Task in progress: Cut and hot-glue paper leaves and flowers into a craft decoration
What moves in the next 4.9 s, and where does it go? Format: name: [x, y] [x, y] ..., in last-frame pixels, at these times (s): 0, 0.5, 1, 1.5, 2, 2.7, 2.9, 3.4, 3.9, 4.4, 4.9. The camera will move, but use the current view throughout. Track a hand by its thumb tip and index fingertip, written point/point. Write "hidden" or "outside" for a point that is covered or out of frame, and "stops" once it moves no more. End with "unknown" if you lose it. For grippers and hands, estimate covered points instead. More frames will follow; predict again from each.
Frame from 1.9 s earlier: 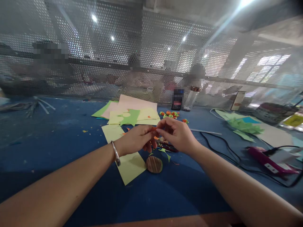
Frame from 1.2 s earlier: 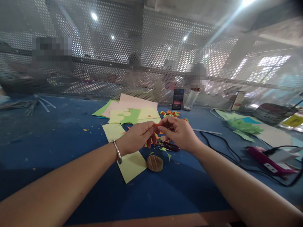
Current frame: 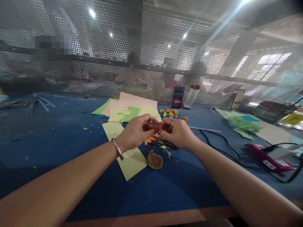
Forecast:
small folded orange paper piece: [156, 127] [152, 124] [155, 124] [155, 121] [156, 122] [155, 122] [155, 123] [155, 124] stops
left hand: [160, 131]/[159, 126] [154, 124]/[151, 125] [154, 123]/[157, 120] [156, 121]/[155, 120] [160, 125]/[157, 119] [156, 127]/[155, 119] [155, 127]/[156, 119] [159, 129]/[159, 126] [159, 127]/[159, 129] stops
right hand: [161, 133]/[163, 133] [160, 131]/[156, 128] [160, 129]/[155, 129] [159, 125]/[159, 127] [160, 123]/[161, 124] [158, 126]/[159, 124] [158, 127]/[159, 124] [158, 126]/[161, 126] stops

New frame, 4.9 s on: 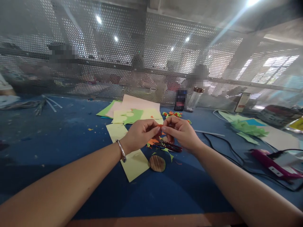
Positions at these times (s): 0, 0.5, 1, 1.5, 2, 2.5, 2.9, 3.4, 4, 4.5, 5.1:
small folded orange paper piece: [160, 126] [159, 128] [152, 130] [141, 133] hidden hidden hidden hidden hidden hidden hidden
small green paper cutout: hidden hidden hidden hidden [163, 166] [161, 165] [159, 144] [155, 127] stops
round wooden disc: [157, 163] [157, 163] [157, 163] [157, 163] [157, 163] [149, 163] [143, 163] stops
left hand: [162, 129]/[161, 134] [161, 129]/[159, 135] [153, 129]/[150, 134] [144, 128]/[137, 135] [161, 174]/[160, 157] [159, 167]/[159, 158] [158, 147]/[159, 140] [158, 130]/[160, 127] [159, 128]/[160, 130] [162, 132]/[163, 133] [161, 129]/[161, 131]
right hand: [160, 128]/[165, 129] [161, 127]/[164, 130] [160, 132]/[161, 134] [161, 136]/[161, 138] [162, 133]/[163, 135] [163, 133]/[163, 135] [164, 131]/[163, 132] [163, 133]/[158, 132] [163, 132]/[160, 133] [163, 131]/[164, 133] [163, 129]/[164, 131]

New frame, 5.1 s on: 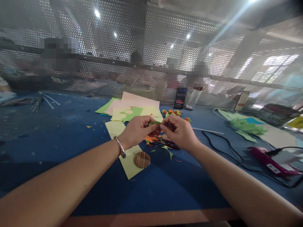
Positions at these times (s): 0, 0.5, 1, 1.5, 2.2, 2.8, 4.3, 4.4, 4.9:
left hand: [160, 126]/[160, 128] [161, 124]/[158, 126] [160, 129]/[156, 130] [153, 133]/[151, 132] [159, 131]/[159, 127] [157, 127]/[150, 126] [160, 129]/[157, 125] [161, 130]/[158, 126] [162, 131]/[159, 124]

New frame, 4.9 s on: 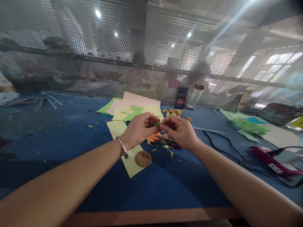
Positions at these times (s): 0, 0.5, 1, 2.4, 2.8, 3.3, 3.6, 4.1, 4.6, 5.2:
small folded orange paper piece: hidden hidden hidden [157, 120] [155, 118] [159, 120] [161, 124] [161, 122] [161, 123] [160, 127]
left hand: [163, 130]/[160, 123] [163, 129]/[158, 132] [150, 122]/[150, 125] [158, 125]/[156, 122] [157, 122]/[154, 121] [160, 125]/[158, 123] [161, 127]/[163, 127] [158, 127]/[161, 125] [160, 124]/[159, 121] [159, 124]/[154, 120]

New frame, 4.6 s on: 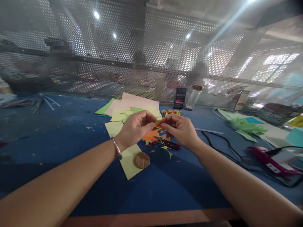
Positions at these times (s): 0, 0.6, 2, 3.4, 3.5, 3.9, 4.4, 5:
small folded orange paper piece: [159, 124] [158, 128] [158, 126] [143, 116] [142, 114] [143, 114] [145, 114] [147, 112]
small green paper cutout: [158, 122] [156, 126] [160, 122] [144, 112] [143, 110] [144, 109] [146, 109] [148, 107]
blue hot glue gun: hidden hidden hidden [183, 115] [184, 108] [194, 95] [195, 94] [176, 112]
left hand: [158, 125]/[157, 122] [157, 125]/[153, 122] [158, 126]/[157, 122] [144, 113]/[143, 111] [143, 112]/[142, 110] [143, 112]/[142, 110] [145, 113]/[145, 109] [147, 112]/[146, 107]
right hand: [160, 125]/[162, 124] [159, 127]/[161, 128] [162, 121]/[163, 126] [181, 117]/[183, 119] [185, 111]/[185, 114] [195, 98]/[190, 100] [193, 101]/[192, 106] [171, 121]/[174, 126]

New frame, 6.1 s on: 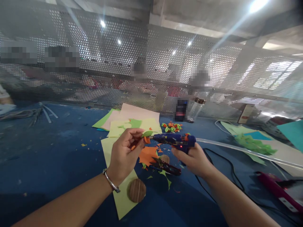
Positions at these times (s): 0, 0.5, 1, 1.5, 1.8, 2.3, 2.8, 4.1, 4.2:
small folded orange paper piece: [146, 139] [146, 139] [146, 139] [147, 142] [151, 148] [154, 155] [153, 151] [155, 156] [155, 156]
small green paper cutout: [148, 134] [148, 134] [148, 134] [148, 137] [151, 142] [155, 150] stops
blue hot glue gun: [177, 141] [178, 141] [177, 137] [177, 143] [172, 146] stops
left hand: [145, 140]/[144, 133] [145, 140]/[143, 133] [145, 140]/[143, 132] [150, 140]/[146, 137] [152, 146]/[150, 141] [159, 153]/[155, 149] [157, 154]/[153, 147] [154, 151]/[155, 143] [154, 150]/[155, 144]
right hand: [172, 149]/[173, 154] [172, 149]/[175, 155] [172, 145]/[176, 151] [172, 144]/[180, 154] [175, 142]/[185, 150] [160, 155]/[159, 153] [159, 156]/[157, 156] stops

